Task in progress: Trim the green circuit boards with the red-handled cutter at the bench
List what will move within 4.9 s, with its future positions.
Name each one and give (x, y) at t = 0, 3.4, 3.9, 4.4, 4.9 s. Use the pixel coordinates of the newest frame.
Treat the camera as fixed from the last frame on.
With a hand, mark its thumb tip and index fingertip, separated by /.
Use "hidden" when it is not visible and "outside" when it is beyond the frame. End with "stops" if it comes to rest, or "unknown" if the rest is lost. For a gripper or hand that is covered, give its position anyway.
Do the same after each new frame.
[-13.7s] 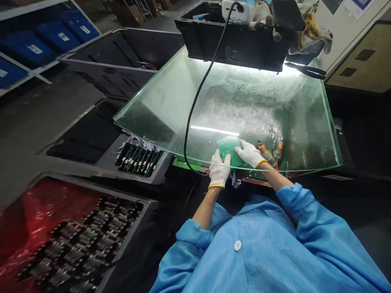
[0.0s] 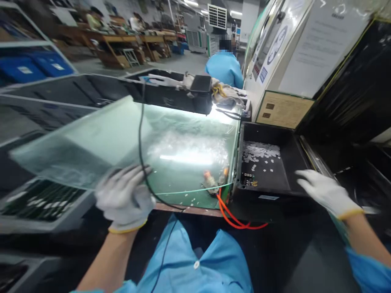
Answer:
green circuit board with black components: (249, 180) (189, 202) (188, 201) (190, 197) (188, 194)
red-handled cutter: hidden (199, 187) (195, 193) (199, 192) (191, 191)
left hand: (142, 182)/(142, 169) (190, 191)/(195, 194) (190, 191)/(196, 192) (185, 183)/(191, 187) (183, 182)/(188, 183)
right hand: (300, 179)/(296, 173) (195, 203)/(202, 178) (191, 196)/(198, 195) (194, 194)/(199, 193) (185, 193)/(193, 194)

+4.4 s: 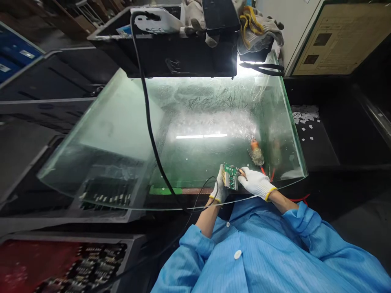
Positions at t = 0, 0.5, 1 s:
red-handled cutter: (242, 173) (234, 174) (236, 175)
right hand: (239, 177)/(242, 174) (230, 177)/(236, 176) (232, 178)/(237, 176)

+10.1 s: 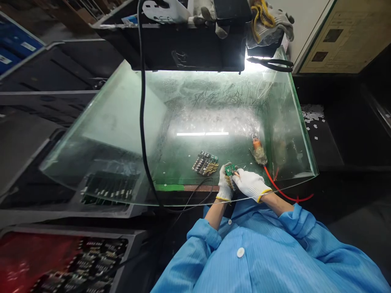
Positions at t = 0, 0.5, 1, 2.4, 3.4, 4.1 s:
green circuit board with black components: (205, 164) (205, 164) (205, 164) (183, 181) (119, 213) (101, 240)
green circuit board with black components: (230, 174) (232, 175) (231, 174) (175, 199) outside hidden
left hand: (224, 166)/(229, 164) (230, 169)/(230, 165) (225, 165)/(230, 165) (156, 198)/(165, 190) outside (140, 247)/(138, 250)
right hand: (234, 177)/(239, 177) (235, 176)/(240, 176) (237, 181)/(241, 179) (170, 193)/(175, 178) (91, 227)/(88, 216) (55, 257)/(64, 244)

